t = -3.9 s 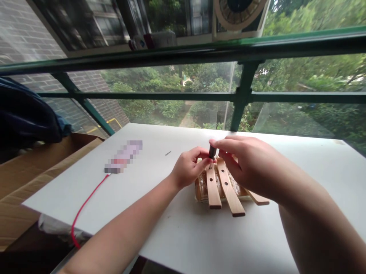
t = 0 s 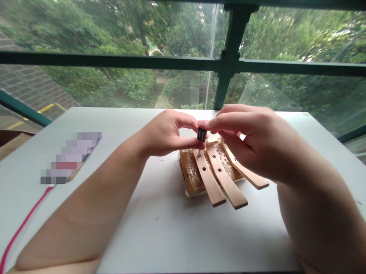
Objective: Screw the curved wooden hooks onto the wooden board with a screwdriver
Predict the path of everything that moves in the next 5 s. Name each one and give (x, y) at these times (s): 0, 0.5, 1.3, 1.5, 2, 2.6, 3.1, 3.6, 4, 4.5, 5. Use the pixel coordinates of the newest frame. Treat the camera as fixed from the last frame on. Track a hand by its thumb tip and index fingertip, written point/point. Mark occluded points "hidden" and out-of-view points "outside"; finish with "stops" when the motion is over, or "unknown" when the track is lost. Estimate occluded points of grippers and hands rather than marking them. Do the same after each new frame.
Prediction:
small black-handled screwdriver: (201, 135) (201, 134) (198, 134) (198, 136) (198, 140) (197, 142) (198, 138) (199, 134) (197, 138) (199, 134) (199, 141)
left hand: (208, 147)/(205, 141) (211, 139)/(201, 117) (219, 139)/(209, 112) (217, 138)/(203, 117) (205, 137)/(204, 126) (210, 141)/(208, 115) (200, 139)/(213, 114) (209, 140)/(209, 113) (201, 145)/(214, 115) (209, 144)/(210, 116) (203, 148)/(212, 125)
right hand: (225, 134)/(208, 138) (229, 135)/(202, 130) (226, 140)/(202, 138) (224, 141)/(201, 135) (225, 142)/(202, 136) (220, 143)/(198, 137) (226, 140)/(200, 131) (226, 140)/(203, 132) (222, 143)/(201, 140) (222, 142)/(200, 131) (223, 145)/(202, 139)

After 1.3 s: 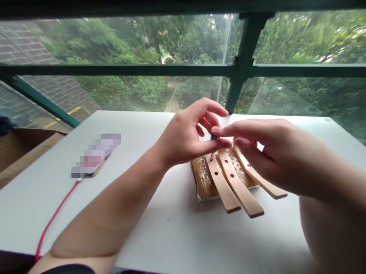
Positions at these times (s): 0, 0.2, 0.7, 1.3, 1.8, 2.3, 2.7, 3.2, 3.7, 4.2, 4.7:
small black-handled screwdriver: (214, 139) (213, 141) (213, 144) (212, 147) (213, 142) (214, 139) (213, 142) (214, 139) (215, 145) (215, 139) (218, 143)
left hand: (235, 144)/(224, 117) (233, 143)/(218, 122) (220, 142)/(220, 131) (225, 146)/(223, 120) (216, 144)/(230, 119) (224, 145)/(224, 118) (217, 149)/(230, 121) (224, 149)/(225, 121) (219, 152)/(228, 130) (226, 149)/(224, 124) (220, 150)/(229, 127)
right hand: (242, 145)/(218, 143) (239, 147)/(217, 140) (240, 148)/(217, 141) (235, 148)/(214, 142) (242, 146)/(216, 136) (241, 145)/(218, 137) (238, 148)/(217, 145) (238, 148)/(216, 136) (238, 151)/(218, 144) (238, 143)/(218, 135) (244, 145)/(225, 142)

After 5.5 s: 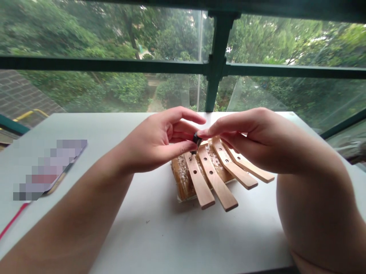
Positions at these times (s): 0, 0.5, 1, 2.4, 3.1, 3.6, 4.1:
left hand: (199, 149)/(207, 125) (204, 146)/(197, 131) (199, 149)/(205, 135) (208, 153)/(198, 132) (200, 154)/(202, 143) (205, 158)/(193, 142) (193, 154)/(195, 149)
right hand: (224, 139)/(204, 139) (223, 135)/(202, 137) (220, 138)/(203, 141) (221, 136)/(204, 135) (212, 145)/(208, 143) (207, 149)/(201, 147) (209, 149)/(201, 149)

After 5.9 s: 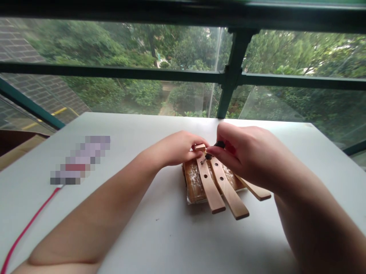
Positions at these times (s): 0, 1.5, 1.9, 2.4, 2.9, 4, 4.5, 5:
small black-handled screwdriver: (216, 149) (213, 149) (208, 150) (212, 148) (209, 151) (208, 154) (210, 152) (214, 151)
left hand: (201, 152)/(205, 153) (210, 163)/(208, 156) (212, 159)/(211, 155) (207, 160)/(209, 161) (206, 161)/(209, 163) (205, 165)/(215, 157) (203, 168)/(213, 156) (196, 168)/(208, 154)
right hand: (214, 150)/(228, 148) (207, 153)/(222, 152) (211, 158)/(205, 150) (212, 154)/(217, 153) (219, 157)/(206, 153) (214, 161)/(206, 158) (211, 161)/(209, 155) (204, 156)/(210, 154)

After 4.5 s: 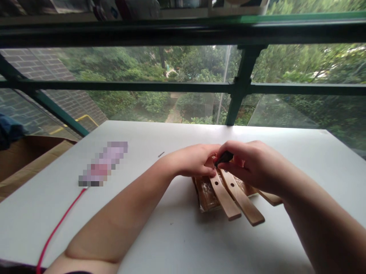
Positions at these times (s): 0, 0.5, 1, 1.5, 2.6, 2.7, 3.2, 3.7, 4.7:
left hand: (216, 174)/(225, 163) (208, 174)/(219, 160) (209, 176)/(218, 162) (209, 175)/(222, 159) (208, 175)/(219, 161) (208, 175)/(219, 161) (210, 176)/(215, 166) (211, 177)/(217, 164) (210, 176)/(217, 163)
right hand: (224, 167)/(223, 162) (218, 162)/(224, 160) (229, 164)/(219, 159) (219, 165)/(230, 161) (218, 168)/(227, 163) (218, 166)/(228, 162) (226, 167)/(218, 160) (233, 170)/(223, 165) (219, 164)/(219, 160)

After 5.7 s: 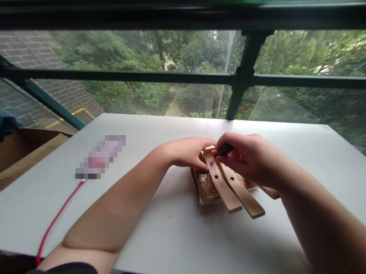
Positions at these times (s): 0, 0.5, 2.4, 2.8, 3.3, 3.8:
small black-handled screwdriver: (223, 151) (228, 146) hidden (348, 192) (294, 215) (342, 217)
small metal screw: (212, 164) (210, 163) (208, 153) hidden hidden hidden
left hand: (209, 169)/(216, 157) (209, 169)/(220, 154) (170, 165)/(175, 156) (160, 152)/(159, 144) (158, 151)/(157, 149) (166, 151)/(166, 149)
right hand: (222, 159)/(221, 154) (217, 154)/(235, 151) unknown

